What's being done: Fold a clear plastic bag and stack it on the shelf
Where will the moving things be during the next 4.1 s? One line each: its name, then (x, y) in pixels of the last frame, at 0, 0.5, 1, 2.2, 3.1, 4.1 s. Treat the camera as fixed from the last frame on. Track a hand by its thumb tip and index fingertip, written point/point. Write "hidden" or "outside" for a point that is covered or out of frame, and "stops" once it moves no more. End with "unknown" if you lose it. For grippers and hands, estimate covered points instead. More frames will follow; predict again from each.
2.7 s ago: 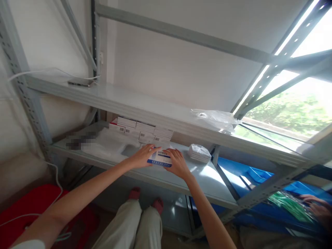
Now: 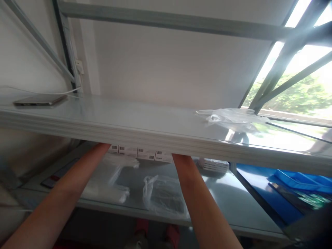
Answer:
clear plastic bag: (163, 194) (163, 194) (163, 194) (157, 228) (159, 231) (159, 217)

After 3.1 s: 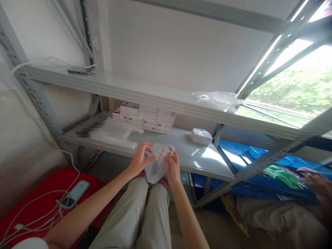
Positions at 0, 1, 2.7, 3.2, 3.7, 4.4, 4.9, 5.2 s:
clear plastic bag: (157, 163) (157, 157) (159, 142) (164, 147) (167, 150) (171, 149) (168, 146) (167, 151)
left hand: (155, 156)/(152, 151) (142, 136)/(140, 136) (156, 146)/(156, 149) (152, 145)/(153, 152) (151, 146)/(150, 148) (156, 146)/(153, 135) (152, 147)/(151, 141) (153, 150)/(151, 146)
right hand: (167, 155)/(170, 150) (193, 149)/(191, 148) (159, 150)/(161, 143) (178, 152)/(177, 150) (185, 159)/(185, 159) (181, 157)/(181, 156) (186, 154)/(187, 155) (185, 158)/(185, 154)

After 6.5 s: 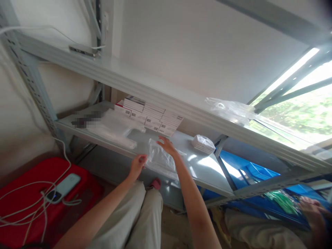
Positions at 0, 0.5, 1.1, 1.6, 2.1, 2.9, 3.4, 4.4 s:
clear plastic bag: (161, 159) (160, 165) (155, 167) (155, 168) (154, 170) (150, 169) (147, 162) (119, 129)
left hand: (148, 159)/(147, 157) (148, 164)/(145, 167) (137, 165)/(138, 167) (143, 161)/(142, 163) (145, 161)/(143, 163) (141, 159)/(140, 162) (135, 154)/(135, 156) (123, 143)/(125, 144)
right hand: (158, 142)/(158, 138) (153, 141)/(152, 144) (152, 144)/(153, 145) (150, 146)/(150, 147) (149, 149)/(149, 151) (150, 150)/(149, 151) (161, 154)/(161, 155) (134, 113)/(133, 114)

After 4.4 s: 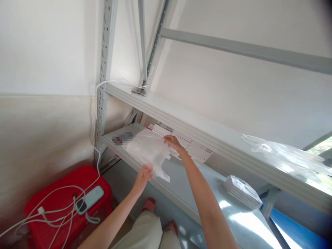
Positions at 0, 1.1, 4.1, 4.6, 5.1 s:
clear plastic bag: (149, 152) (143, 149) hidden hidden hidden
plastic-wrapped bundle of boxes: (243, 192) (243, 192) (221, 192) (200, 192) (199, 194)
left hand: (153, 167)/(152, 168) (142, 157)/(143, 165) (206, 182)/(205, 177) (195, 183)/(196, 182) (185, 173)/(186, 171)
right hand: (164, 139)/(163, 140) (157, 140)/(156, 140) unknown

